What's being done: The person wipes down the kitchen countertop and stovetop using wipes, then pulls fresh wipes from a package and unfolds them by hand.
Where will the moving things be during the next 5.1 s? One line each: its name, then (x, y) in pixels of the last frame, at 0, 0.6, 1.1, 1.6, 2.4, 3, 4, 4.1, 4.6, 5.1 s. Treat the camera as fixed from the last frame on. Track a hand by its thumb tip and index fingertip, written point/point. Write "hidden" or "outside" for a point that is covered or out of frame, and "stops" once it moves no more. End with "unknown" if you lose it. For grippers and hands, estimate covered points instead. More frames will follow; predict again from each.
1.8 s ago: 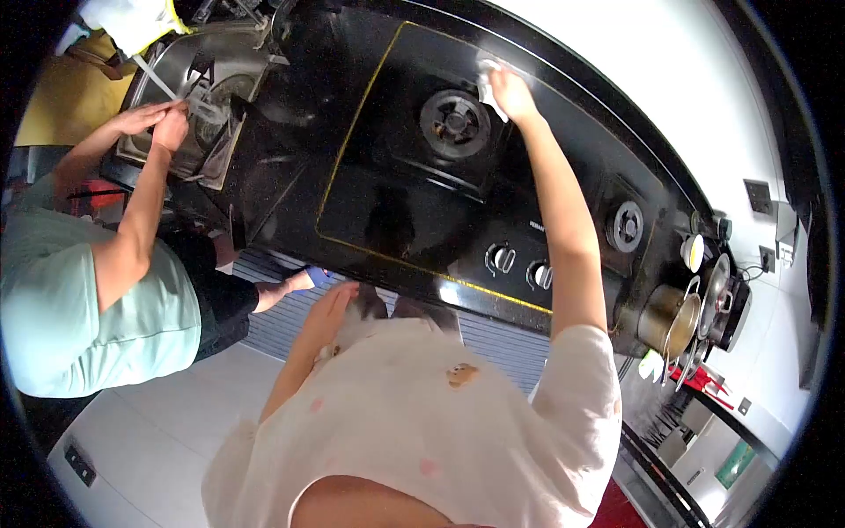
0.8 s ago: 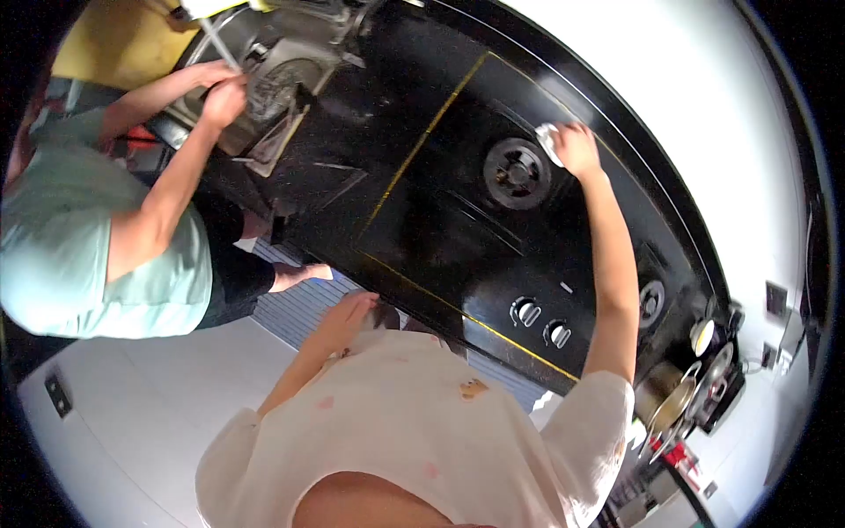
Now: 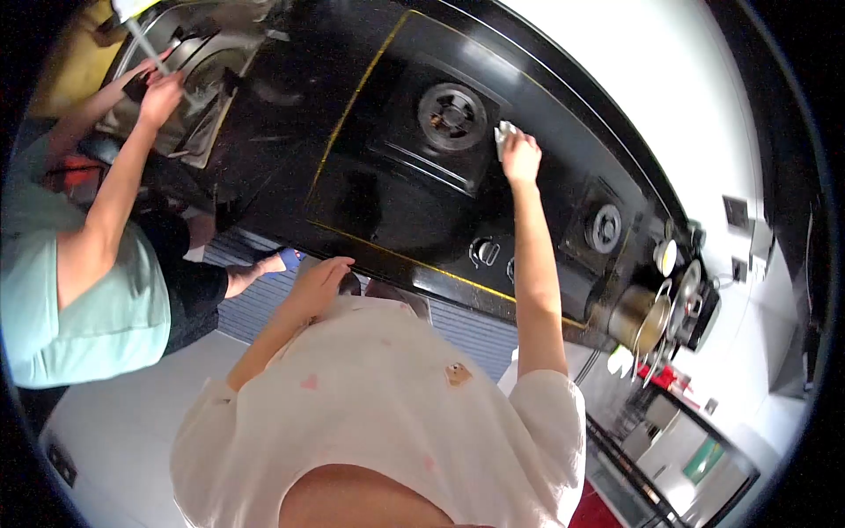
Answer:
crumpled white wipe: (503, 137) (471, 203) (468, 248) (553, 303) (586, 162) (587, 164) (616, 192) (620, 197) (625, 215) (613, 253)
left hand: (343, 269)/(349, 264) (339, 257)/(348, 256) (435, 230)/(447, 222) (564, 285)/(570, 267) (480, 301)/(479, 291) (481, 292)/(484, 286) (516, 299)/(517, 293) (522, 303)/(524, 298) (504, 314)/(507, 309) (476, 298)/(480, 294)
right hand: (509, 135)/(512, 130) (474, 210)/(483, 203) (483, 245)/(477, 222) (560, 297)/(561, 280) (591, 170)/(589, 163) (593, 166)/(591, 161) (622, 199)/(620, 196) (626, 204)/(625, 201) (628, 208)/(628, 209) (619, 245)/(618, 243)

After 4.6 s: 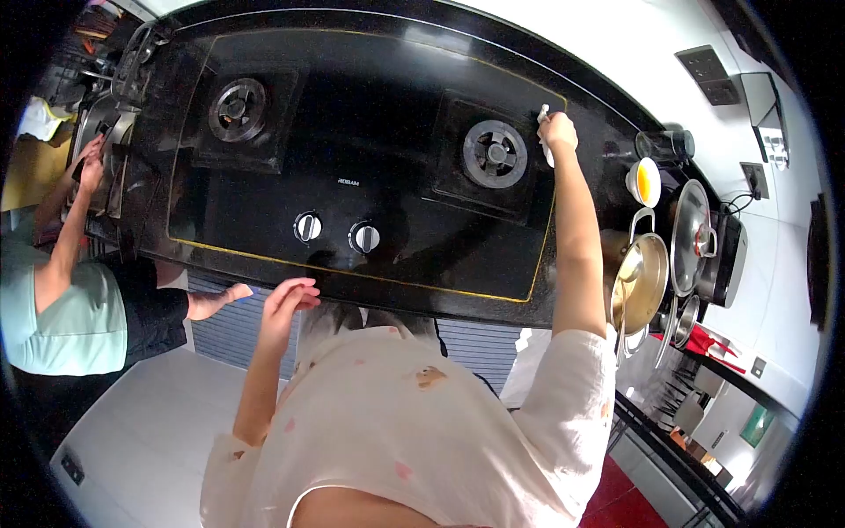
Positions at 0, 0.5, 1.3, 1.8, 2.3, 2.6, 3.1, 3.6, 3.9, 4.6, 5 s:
crumpled white wipe: (544, 133) (539, 188) (486, 211) (415, 117) (438, 105) (452, 170) (421, 228) (346, 321) (413, 342) (467, 302) (556, 128)
left hand: (299, 289)/(311, 283) (253, 273)/(267, 269) (235, 254)/(249, 253) (216, 267)/(226, 263) (187, 283)/(195, 285) (195, 275)/(204, 275) (213, 261)/(223, 262) (318, 313)/(336, 306) (400, 333)/(417, 324) (415, 328)/(420, 309) (326, 289)/(334, 281)
right hand: (543, 122)/(547, 125) (542, 174)/(543, 173) (485, 218)/(489, 217) (422, 129)/(425, 126) (437, 110)/(439, 109) (423, 169)/(424, 166) (429, 220)/(425, 214) (371, 317)/(378, 306) (421, 359)/(432, 348) (465, 305)/(470, 294) (559, 135)/(559, 127)

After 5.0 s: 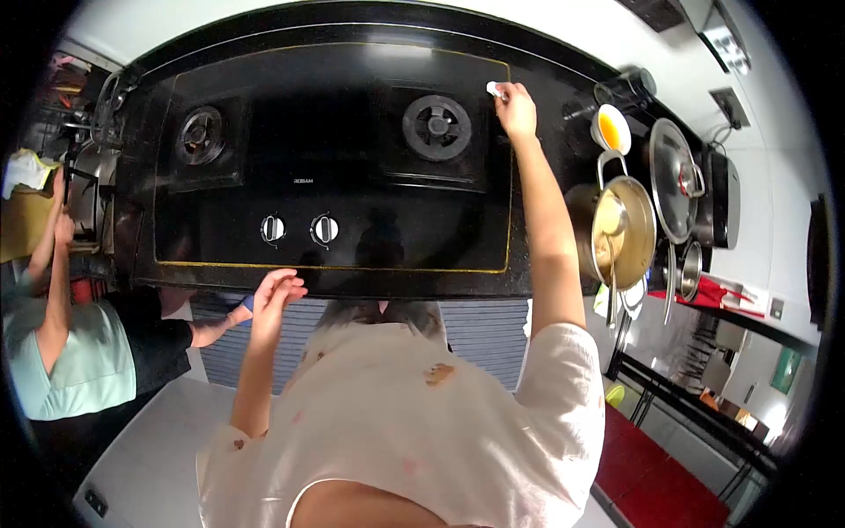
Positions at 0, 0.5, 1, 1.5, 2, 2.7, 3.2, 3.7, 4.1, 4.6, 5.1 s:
crumpled white wipe: (495, 90) (481, 100) (482, 103) (481, 151) (477, 186) (474, 186) (443, 176) (488, 180) (485, 180) (480, 186) (465, 186)
left hand: (286, 280)/(294, 272) (311, 296)/(319, 290) (313, 312)/(320, 306) (310, 301)/(317, 294) outside/(544, 513) outside/(373, 526) (241, 511)/(237, 484) (283, 296)/(283, 296) (290, 302)/(292, 299) (299, 299)/(301, 298) (306, 291)/(309, 290)
right hand: (499, 96)/(498, 88) (478, 93)/(479, 92) (479, 98)/(484, 96) (481, 146)/(482, 143) (482, 179)/(483, 178) (476, 187)/(479, 182) (450, 182)/(448, 176) (491, 180)/(492, 174) (489, 183)/(490, 176) (481, 191)/(485, 187) (469, 193)/(470, 183)

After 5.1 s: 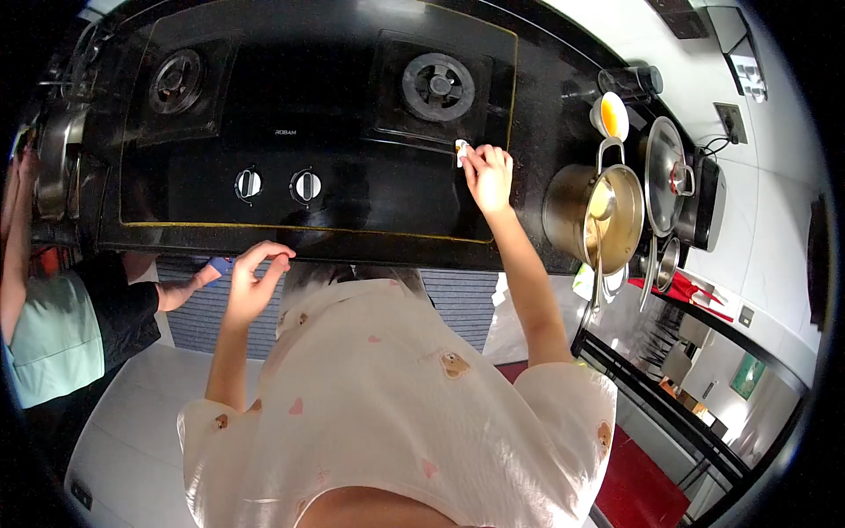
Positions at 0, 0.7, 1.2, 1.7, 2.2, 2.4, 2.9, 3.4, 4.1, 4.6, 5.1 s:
crumpled white wipe: (462, 152) (435, 142) (399, 134) (377, 132) (360, 124) (341, 143) (395, 54) (394, 37) (380, 73) (371, 114) (370, 135)
left hand: (287, 257)/(290, 256) (295, 245)/(300, 244) (284, 245)/(289, 244) (276, 260)/(281, 259) (280, 224)/(288, 216) (307, 168)/(315, 151) (273, 186)/(281, 179) (180, 280)/(189, 271) (202, 297)/(211, 288) (220, 312)/(229, 303) (223, 311)/(232, 300)
right hand: (466, 159)/(467, 149) (441, 150)/(438, 141) (407, 144)/(403, 134) (385, 141)/(380, 131) (366, 134)/(355, 117) (344, 151)/(331, 131) (400, 58)/(391, 50) (397, 34)/(391, 32) (386, 66)/(377, 71) (376, 110)/(370, 113) (379, 132)/(377, 133)

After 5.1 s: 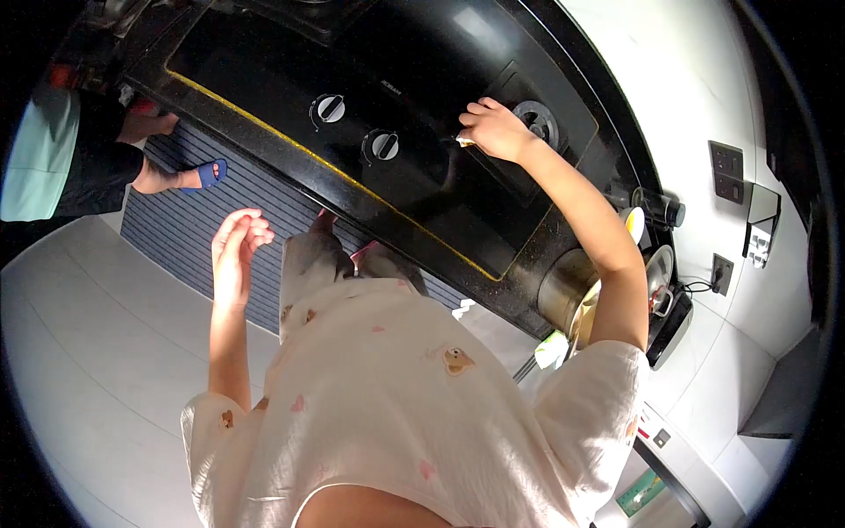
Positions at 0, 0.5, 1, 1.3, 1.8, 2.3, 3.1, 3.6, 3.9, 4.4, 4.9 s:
crumpled white wipe: (465, 139) (460, 108) (457, 138) (512, 102) (516, 68) (522, 76) (566, 131) (562, 155) (547, 179) (542, 200) (536, 179)
left hand: (242, 218)/(258, 212) (244, 215)/(259, 210) (244, 217)/(259, 212) (245, 212)/(260, 207) (235, 187)/(249, 186) (279, 172)/(291, 172) (430, 200)/(443, 178) (440, 222)/(460, 186) stops
right hand: (474, 140)/(471, 141) (467, 106)/(459, 105) (467, 139)/(458, 137) (522, 103)/(513, 95) (522, 66)/(514, 62) (531, 75)/(522, 70) (573, 133)/(566, 125) (568, 158)/(565, 151) (553, 184)/(550, 177) (545, 203)/(547, 197) (540, 182)/(540, 182)

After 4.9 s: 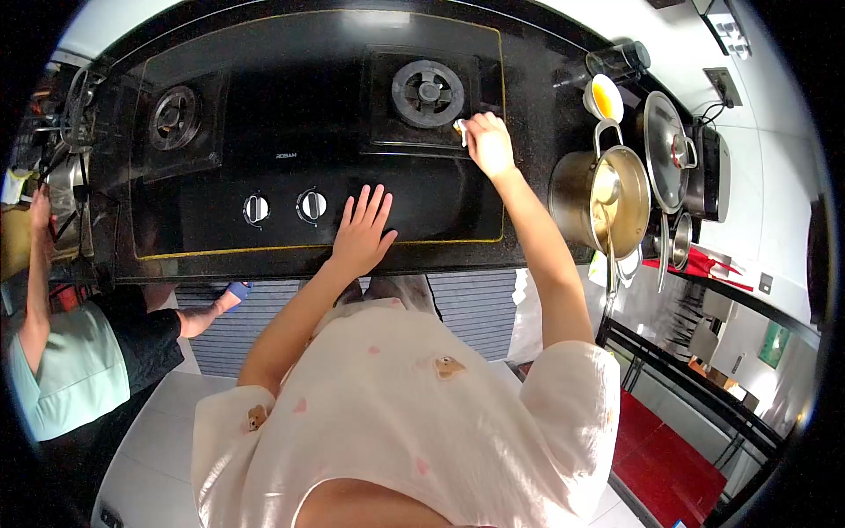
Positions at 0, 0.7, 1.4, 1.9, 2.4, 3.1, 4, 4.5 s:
crumpled white wipe: (461, 129) (488, 124) (482, 148) (402, 167) (219, 320) (159, 463) (82, 375) hidden
right hand: (467, 129)/(467, 129) (489, 126)/(485, 120) (483, 153)/(482, 138) (405, 175)/(401, 157) (220, 319)/(213, 313) (156, 462)/(157, 463) (82, 375)/(81, 374) (106, 330)/(110, 328)

